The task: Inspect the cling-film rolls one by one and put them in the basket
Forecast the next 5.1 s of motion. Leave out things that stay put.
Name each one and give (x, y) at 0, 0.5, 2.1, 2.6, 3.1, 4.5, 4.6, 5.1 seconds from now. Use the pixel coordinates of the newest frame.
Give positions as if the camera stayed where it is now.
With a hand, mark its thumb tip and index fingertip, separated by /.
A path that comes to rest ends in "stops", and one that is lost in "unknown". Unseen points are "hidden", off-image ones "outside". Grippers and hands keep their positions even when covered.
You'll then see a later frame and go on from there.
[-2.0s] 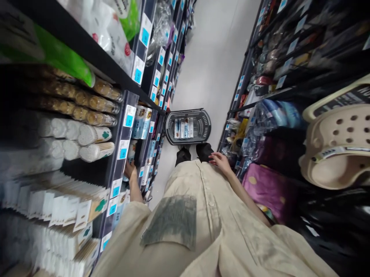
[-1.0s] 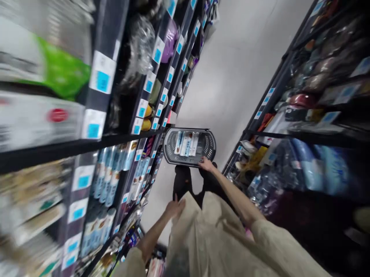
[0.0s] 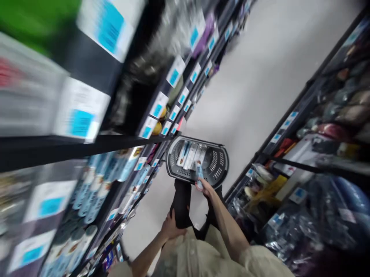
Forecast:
light-blue cling-film roll: (199, 174) (205, 200) outside outside outside outside outside outside
left hand: (187, 232)/(174, 209) (215, 257)/(207, 222) outside outside outside outside outside outside
right hand: (196, 177)/(198, 179) (193, 227)/(193, 219) unknown

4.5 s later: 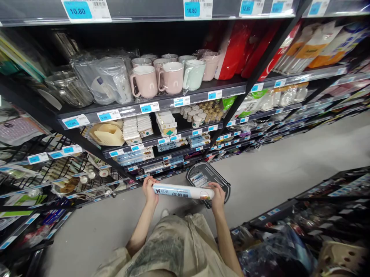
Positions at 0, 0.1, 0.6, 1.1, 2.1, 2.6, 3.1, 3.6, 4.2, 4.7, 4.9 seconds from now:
light-blue cling-film roll: (183, 192) (183, 192) (189, 195) (191, 193) (189, 195) (193, 195) (186, 192) (178, 189) (170, 196) (177, 190) (174, 193)
left hand: (154, 181)/(151, 178) (155, 180)/(152, 177) (158, 184)/(155, 182) (160, 180)/(157, 177) (164, 184)/(160, 180) (166, 184)/(164, 180) (158, 181)/(157, 178) (147, 171)/(141, 170) (149, 177)/(141, 174) (155, 173)/(151, 170) (154, 179)/(149, 173)
right hand: (212, 188)/(209, 185) (213, 188)/(210, 186) (220, 187)/(218, 188) (225, 191)/(221, 190) (221, 190)/(217, 192) (226, 194)/(221, 195) (216, 191)/(212, 192) (197, 201)/(199, 191) (191, 212)/(187, 204) (197, 200)/(194, 194) (194, 203)/(191, 193)

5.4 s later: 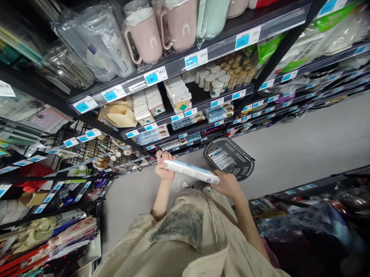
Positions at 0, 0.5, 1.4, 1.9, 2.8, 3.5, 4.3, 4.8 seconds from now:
light-blue cling-film roll: (191, 172) (192, 169) (212, 164) (221, 168) (253, 177) (234, 136) (206, 112) (206, 114)
left hand: (167, 162)/(163, 153) (166, 157)/(162, 152) (175, 151)/(175, 154) (180, 155)/(182, 159) (210, 184)/(208, 181) (209, 154)/(213, 147) (188, 128)/(190, 124) (188, 130)/(188, 126)
right hand: (213, 182)/(213, 177) (213, 180)/(212, 168) (243, 167)/(239, 167) (250, 168)/(246, 173) (256, 164)/(251, 168) (244, 145)/(242, 147) (243, 159)/(240, 163) (242, 159)/(239, 163)

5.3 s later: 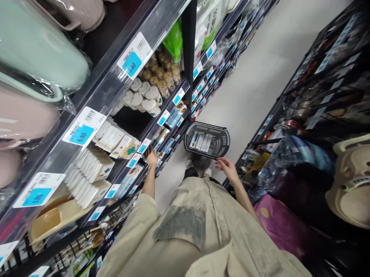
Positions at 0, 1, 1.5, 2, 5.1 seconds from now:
left hand: (155, 150)/(150, 145) (162, 154)/(161, 147) (193, 169)/(196, 170) (195, 159)/(196, 161) (191, 201)/(197, 202)
right hand: (218, 160)/(217, 160) (215, 165)/(214, 165) (220, 159)/(219, 156) (231, 143)/(233, 142) unknown

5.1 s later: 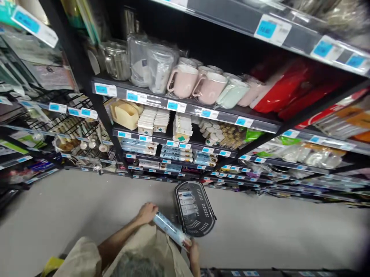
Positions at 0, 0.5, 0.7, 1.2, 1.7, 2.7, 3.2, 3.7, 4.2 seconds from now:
light-blue cling-film roll: (171, 230) (158, 204) (159, 203) (164, 210) (161, 212) (163, 212) (162, 213) (159, 207) (164, 202)
left hand: (157, 208)/(157, 215) (132, 197)/(135, 203) (132, 190)/(137, 195) (138, 193)/(140, 201) (132, 194)/(136, 201) (137, 193)/(142, 196) (133, 195)/(140, 194) (132, 190)/(135, 186) (131, 193)/(135, 185)

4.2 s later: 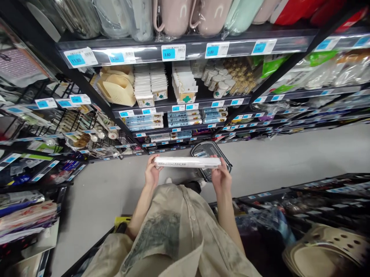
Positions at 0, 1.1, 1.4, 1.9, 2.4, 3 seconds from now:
light-blue cling-film roll: (187, 162) (190, 171) (185, 172) (189, 170) (201, 172) (221, 163)
left hand: (155, 163)/(156, 156) (159, 163)/(156, 161) (157, 165)/(153, 158) (162, 161)/(162, 156) (181, 168)/(181, 163) (215, 166)/(217, 159)
right hand: (219, 165)/(221, 159) (219, 171)/(224, 168) (213, 166)/(215, 166) (217, 169)/(220, 169) (229, 176)/(231, 178) (241, 166)/(243, 169)

